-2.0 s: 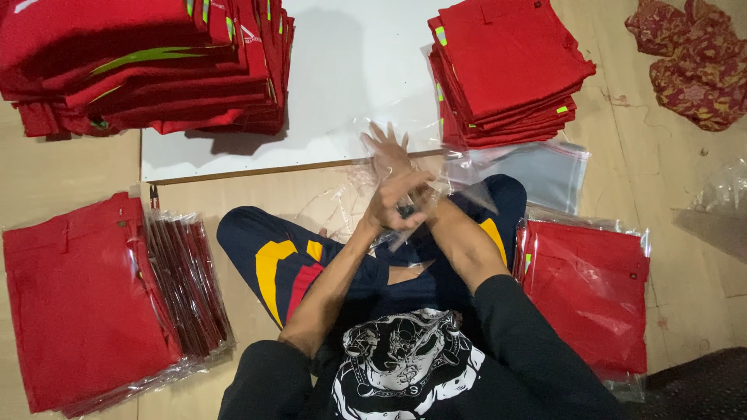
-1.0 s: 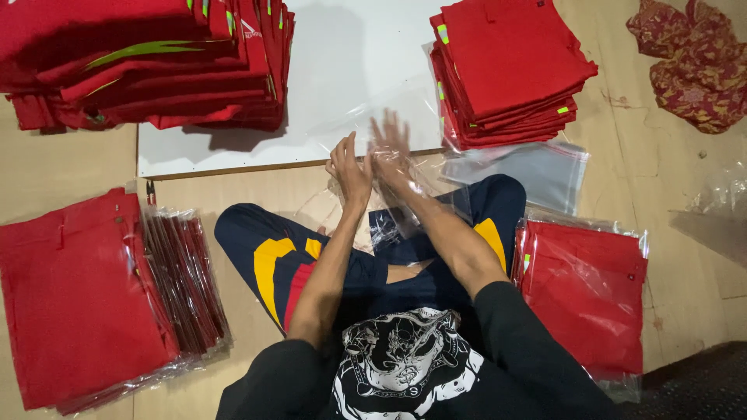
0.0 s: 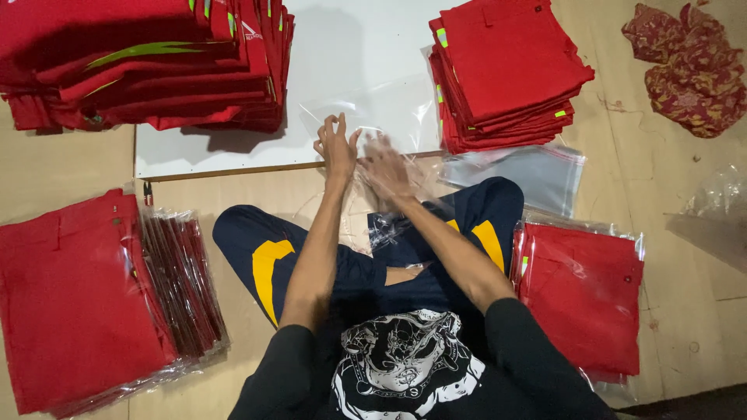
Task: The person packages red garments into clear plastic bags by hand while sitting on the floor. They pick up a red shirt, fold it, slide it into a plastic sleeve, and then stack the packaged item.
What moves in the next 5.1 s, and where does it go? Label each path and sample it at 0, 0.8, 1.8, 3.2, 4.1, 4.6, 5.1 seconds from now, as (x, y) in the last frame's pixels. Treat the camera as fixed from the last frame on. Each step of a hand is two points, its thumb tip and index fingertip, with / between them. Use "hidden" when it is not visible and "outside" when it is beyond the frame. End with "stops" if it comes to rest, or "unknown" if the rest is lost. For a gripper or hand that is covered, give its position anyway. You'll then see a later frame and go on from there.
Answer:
clear plastic bag: (376, 134) (359, 99) (394, 94) (384, 83) stops
folded red trousers: (511, 58) (511, 58) (511, 58) (508, 90) (471, 100) (445, 124) (440, 143)
left hand: (360, 131)/(342, 114) (368, 169)/(346, 125) (401, 148)/(402, 133) (461, 88)/(452, 104) (433, 132)/(424, 124) (419, 139)/(402, 121) (410, 144)/(396, 122)
right hand: (361, 159)/(368, 130) (352, 153)/(348, 118) (426, 147)/(425, 145) (505, 124)/(507, 130) (496, 151)/(513, 148) (513, 125)/(509, 128) (476, 159)/(488, 134)

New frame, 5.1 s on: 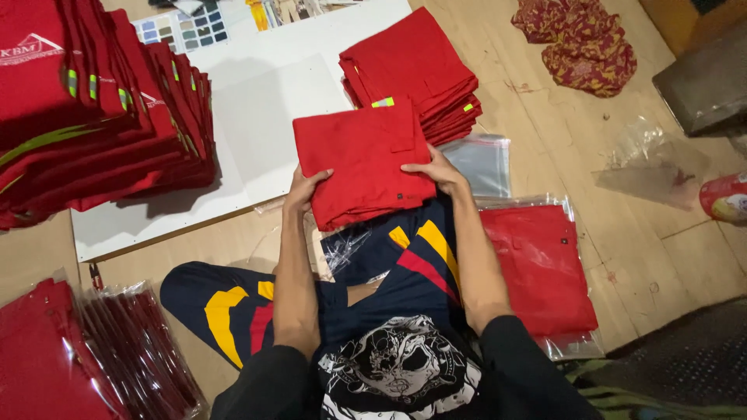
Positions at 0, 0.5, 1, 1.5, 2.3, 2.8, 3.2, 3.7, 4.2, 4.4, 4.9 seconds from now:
clear plastic bag: (263, 134) (263, 134) (263, 134) (263, 134) (274, 134) (282, 124) (275, 125) (283, 134) stops
folded red trousers: (363, 163) (336, 162) (319, 184) (326, 186) (349, 169) (344, 159) (325, 162) (330, 174) (319, 168) (325, 174) (334, 164)
left hand: (337, 170)/(321, 153) (326, 178)/(304, 152) (290, 192)/(267, 178) (297, 191)/(281, 183) (315, 194)/(311, 171) (300, 178)/(303, 172) (292, 166)/(292, 160) (289, 163)/(288, 152) (299, 160)/(291, 150) (303, 163)/(286, 144) (291, 150)/(291, 147)
right hand: (397, 170)/(405, 144) (360, 181)/(342, 150) (359, 182)/(357, 152) (355, 186)/(344, 170) (358, 187)/(353, 165) (358, 186)/(352, 162) (355, 197)/(341, 175) (365, 203)/(345, 186) (366, 197)/(344, 184) (369, 198)/(347, 186) (370, 193)/(350, 178)

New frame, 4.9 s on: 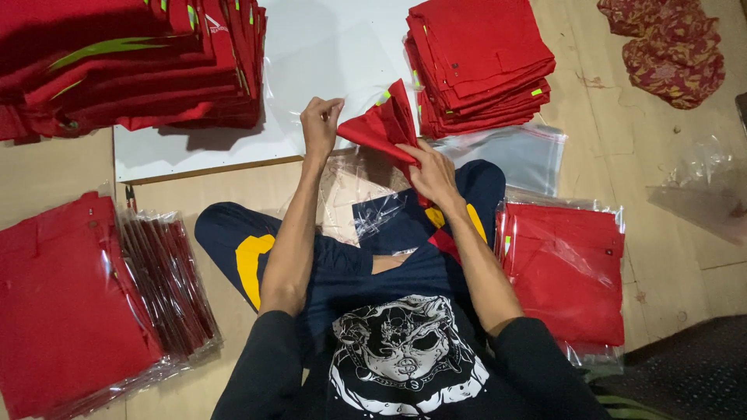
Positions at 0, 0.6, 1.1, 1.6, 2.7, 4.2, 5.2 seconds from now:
clear plastic bag: (344, 82) (346, 85) (358, 89) (365, 89) (349, 95) (355, 100) (359, 114)
folded red trousers: (385, 128) (376, 142) (390, 126) (386, 123) (370, 103) (362, 113) (370, 130)
left hand: (341, 105)/(343, 102) (356, 98)/(359, 92) (373, 109)/(375, 104) (398, 118)/(402, 111) (401, 148)/(406, 144) (339, 154)/(338, 152) (386, 154)/(392, 137)
right hand: (415, 166)/(397, 146) (410, 170)/(391, 152) (403, 162)/(391, 139) (398, 159)/(389, 136) (374, 136)/(379, 112) (368, 139)/(370, 111) (380, 137)/(387, 117)

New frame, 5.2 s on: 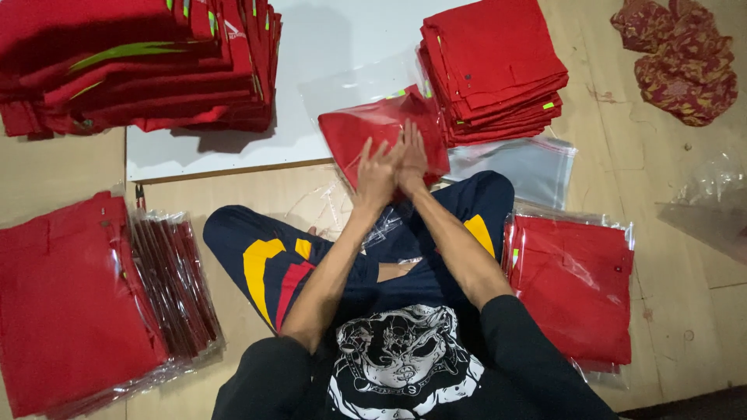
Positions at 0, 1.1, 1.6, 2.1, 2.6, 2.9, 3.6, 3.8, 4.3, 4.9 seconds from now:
folded red trousers: (383, 138) (385, 139) (384, 142) (382, 144) (377, 139) (375, 138) (375, 118) (375, 122) (375, 116) (369, 109)
left hand: (398, 163)/(405, 146) (397, 186)/(404, 168) (396, 187)/(404, 170) (394, 176)/(400, 162) (386, 170)/(395, 153) (392, 176)/(404, 157) (401, 180)/(403, 150) (343, 159)/(322, 145) (352, 167)/(331, 156) (359, 166)/(338, 161)
right hand: (392, 145)/(400, 125) (403, 181)/(424, 190) (400, 174)/(405, 180) (400, 170)/(408, 177) (388, 170)/(398, 169) (392, 165)/(394, 167) (384, 152)/(397, 155) (386, 154)/(403, 158) (386, 145)/(399, 148) (381, 144)/(399, 143)

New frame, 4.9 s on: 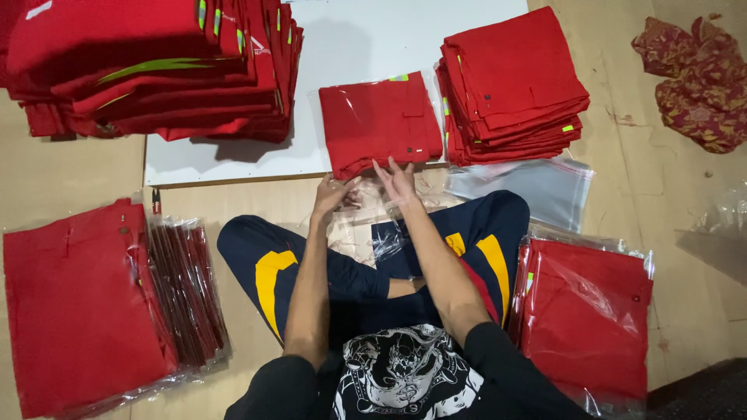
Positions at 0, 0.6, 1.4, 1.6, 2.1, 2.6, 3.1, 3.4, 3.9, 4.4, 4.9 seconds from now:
clear plastic bag: (381, 134) (379, 143) (377, 152) (399, 141) (389, 139) (383, 144) (375, 136) (377, 138) (378, 135) (378, 133) (379, 140)
folded red trousers: (381, 124) (377, 129) (377, 142) (395, 128) (390, 127) (383, 129) (373, 119) (375, 123) (376, 121) (376, 120) (378, 126)
left hand: (368, 180)/(347, 174) (335, 170)/(330, 174) (345, 183)/(315, 170) (372, 180)/(344, 171) (360, 190)/(355, 174) (339, 168)/(333, 176) (325, 166)/(316, 175) (328, 169)/(323, 173) (360, 147)/(351, 125) (377, 144)/(366, 125) (361, 163)/(349, 136)
right hand: (391, 158)/(409, 158) (468, 197)/(468, 199) (425, 158)/(431, 164) (421, 116)/(434, 111) (328, 196)/(324, 170) (411, 177)/(421, 160) (428, 154)/(435, 161) (430, 161)/(440, 163) (403, 143)/(408, 129) (385, 141)/(394, 122) (392, 158)/(400, 140)

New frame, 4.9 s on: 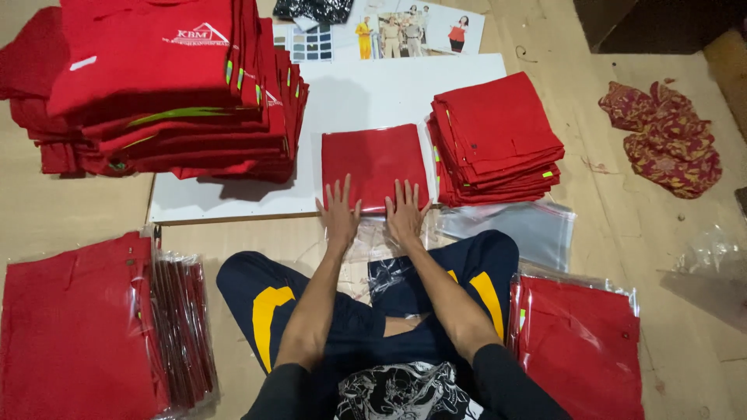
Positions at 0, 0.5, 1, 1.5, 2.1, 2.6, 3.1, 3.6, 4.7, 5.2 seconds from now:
left hand: (359, 201)/(349, 176) (335, 230)/(320, 231) (326, 239)/(328, 240) (328, 240)/(328, 239) (327, 243)/(330, 239) (328, 243)/(327, 239) (326, 244)/(324, 240) (328, 254)/(312, 236) (323, 255)/(306, 239) (320, 256)/(304, 239)
right hand: (387, 197)/(395, 181) (342, 253)/(340, 242) (336, 253)/(333, 249) (331, 258)/(325, 252) (333, 256)/(331, 253) (334, 257)/(332, 255) (347, 259)/(346, 257) (361, 253)/(360, 249) (456, 227)/(460, 226) (472, 234)/(478, 228)

